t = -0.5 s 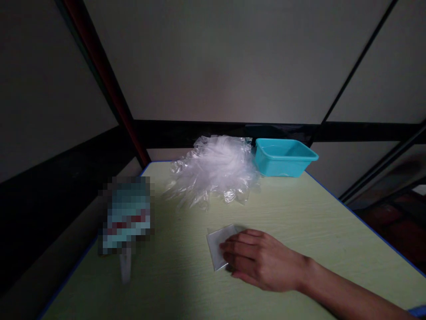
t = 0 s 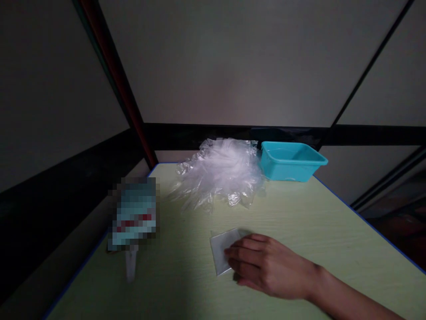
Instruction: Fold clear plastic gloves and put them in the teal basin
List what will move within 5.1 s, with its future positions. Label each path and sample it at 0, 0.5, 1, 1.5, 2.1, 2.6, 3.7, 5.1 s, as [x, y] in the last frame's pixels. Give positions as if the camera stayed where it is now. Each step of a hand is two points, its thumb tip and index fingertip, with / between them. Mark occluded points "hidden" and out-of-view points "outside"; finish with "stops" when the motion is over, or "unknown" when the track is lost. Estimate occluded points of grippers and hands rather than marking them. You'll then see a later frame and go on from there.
folded clear plastic glove: [226, 250] [229, 253] [231, 256] [232, 251] [244, 240] [252, 210] [317, 171] [330, 224]
teal plastic basin: [292, 161] [292, 161] [292, 161] [292, 161] [292, 161] [292, 161] hidden [364, 214]
right hand: [237, 286]/[229, 270] [243, 269]/[222, 235] [238, 275]/[222, 240] [242, 266]/[240, 265] [246, 250]/[244, 246] [259, 210]/[257, 208] [325, 172]/[321, 176] [335, 222]/[345, 223]

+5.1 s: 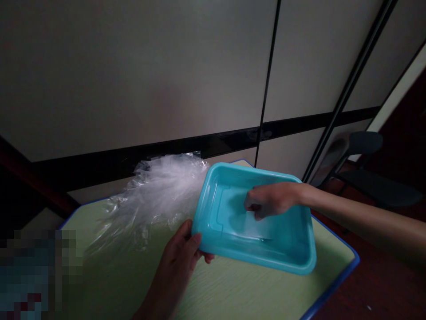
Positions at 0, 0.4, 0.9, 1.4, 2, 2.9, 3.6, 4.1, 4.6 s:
folded clear plastic glove: [256, 224] [248, 222] [251, 222] [243, 175] hidden hidden hidden hidden hidden
teal plastic basin: [253, 219] [247, 214] [246, 214] [233, 167] [234, 169] [228, 172] stops
unfolded clear plastic glove: hidden hidden hidden hidden hidden hidden [126, 203] [153, 182] [224, 237]
left hand: [204, 231]/[203, 241] [203, 231]/[199, 240] [205, 231]/[200, 239] [206, 176]/[208, 179] [213, 165]/[214, 165] [194, 244]/[190, 246] [190, 240]/[190, 222] [169, 216]/[163, 206] [169, 216]/[170, 209]
right hand: [261, 220]/[264, 220] [260, 216]/[251, 210] [259, 207]/[252, 210] [254, 167]/[252, 160] [255, 162]/[254, 157] [172, 183]/[168, 187] [159, 158]/[165, 165] [211, 111]/[210, 127] [220, 198]/[225, 201]

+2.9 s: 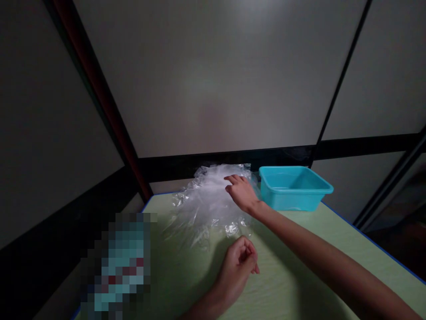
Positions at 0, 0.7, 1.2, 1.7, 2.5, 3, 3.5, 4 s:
unfolded clear plastic glove: hidden [225, 202] [296, 194] [288, 260] [284, 289] [279, 291] [290, 298] [288, 293]
left hand: [259, 256]/[255, 258] [255, 251]/[250, 232] [227, 220]/[221, 209] [231, 221]/[228, 213] [244, 255]/[245, 238] [232, 252]/[239, 237] [265, 271]/[268, 247] [268, 292]/[263, 252]
right hand: [229, 189]/[224, 192] [247, 168]/[247, 174] [330, 134]/[331, 149] [280, 214]/[286, 219] [290, 224]/[282, 219] [274, 273]/[261, 235] [271, 253]/[255, 231] [272, 252]/[261, 226]

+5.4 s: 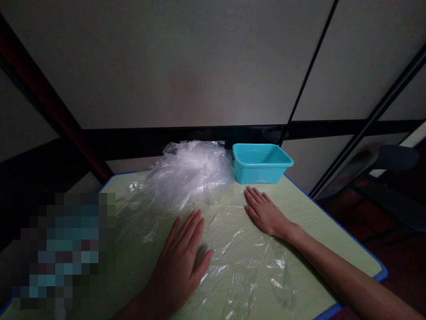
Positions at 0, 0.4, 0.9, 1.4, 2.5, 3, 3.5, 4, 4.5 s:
unfolded clear plastic glove: [241, 249] [243, 250] [247, 257] [241, 258] [234, 260] [234, 258] [231, 253] [230, 250] [230, 247]
left hand: [210, 250]/[206, 221] [231, 283]/[240, 246] [238, 297]/[251, 265] [216, 254]/[227, 231] [202, 233]/[205, 223] [202, 234]/[204, 233] [199, 230]/[203, 222] [192, 224]/[195, 215] [190, 225]/[196, 215]
right hand: [246, 206]/[245, 192] [235, 226]/[223, 207] [230, 237]/[219, 213] [230, 236]/[218, 214] [232, 278]/[210, 246] [232, 279]/[209, 248] [232, 278]/[209, 248] [231, 276]/[209, 247] [228, 260]/[212, 229]

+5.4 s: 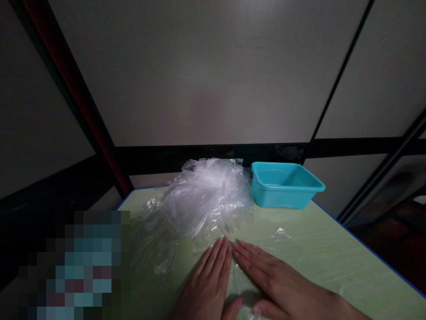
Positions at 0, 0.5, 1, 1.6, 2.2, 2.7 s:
left hand: [230, 299]/[234, 254] [224, 301]/[232, 252] [225, 301]/[231, 251] [230, 301]/[231, 254] [227, 303]/[231, 253] [223, 292]/[228, 245]
right hand: [253, 316]/[235, 256] [260, 309]/[241, 251] unknown

